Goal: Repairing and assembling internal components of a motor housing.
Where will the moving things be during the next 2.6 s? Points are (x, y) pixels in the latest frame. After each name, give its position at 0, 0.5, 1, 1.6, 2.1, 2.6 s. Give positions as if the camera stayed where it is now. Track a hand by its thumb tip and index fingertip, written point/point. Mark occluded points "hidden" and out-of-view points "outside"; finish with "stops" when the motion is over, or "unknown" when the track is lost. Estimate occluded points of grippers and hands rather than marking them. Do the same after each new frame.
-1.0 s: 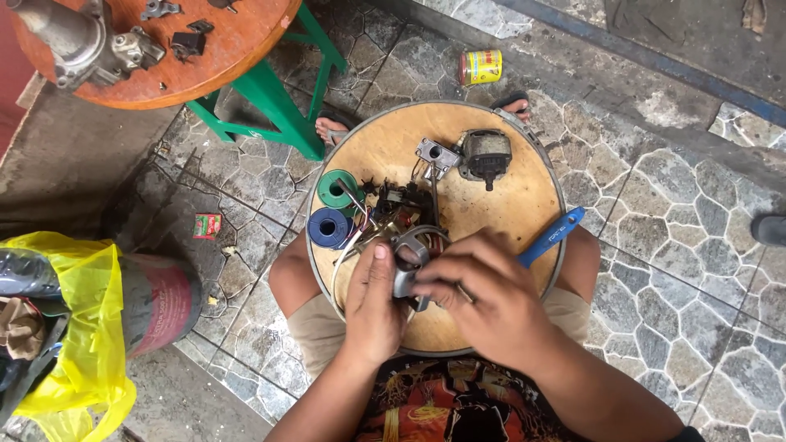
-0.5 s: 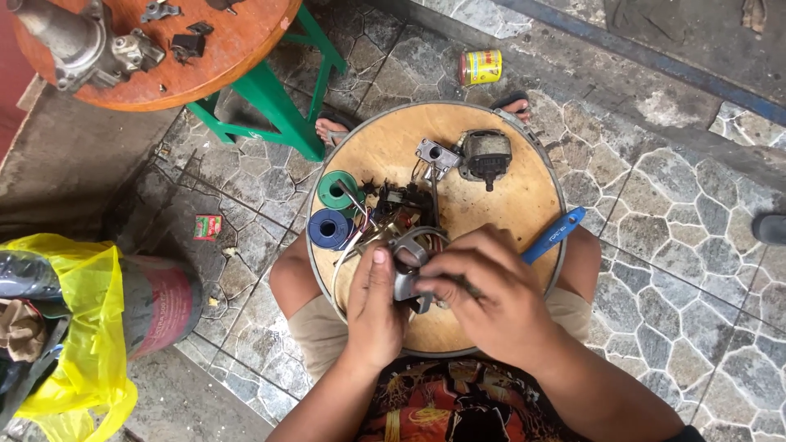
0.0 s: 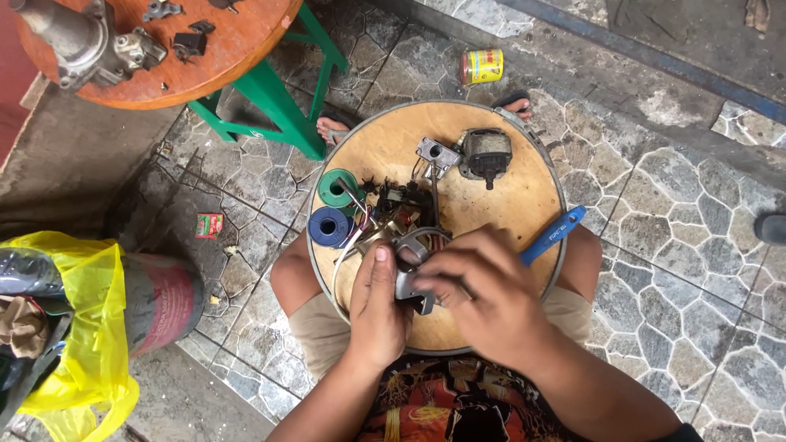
small flat metal scraping tool: (464, 290) (477, 292) (486, 278) (491, 275) (489, 270) (486, 265)
left hand: (381, 253)/(415, 263) (393, 273)/(402, 245) (426, 285)/(407, 246) (413, 279)/(402, 250) (385, 268)/(393, 240) (375, 253)/(397, 262)
right hand: (418, 288)/(426, 271) (472, 270)/(477, 260) (454, 271)/(446, 243) (453, 282)/(454, 257) (456, 269)/(454, 251) (441, 267)/(447, 249)

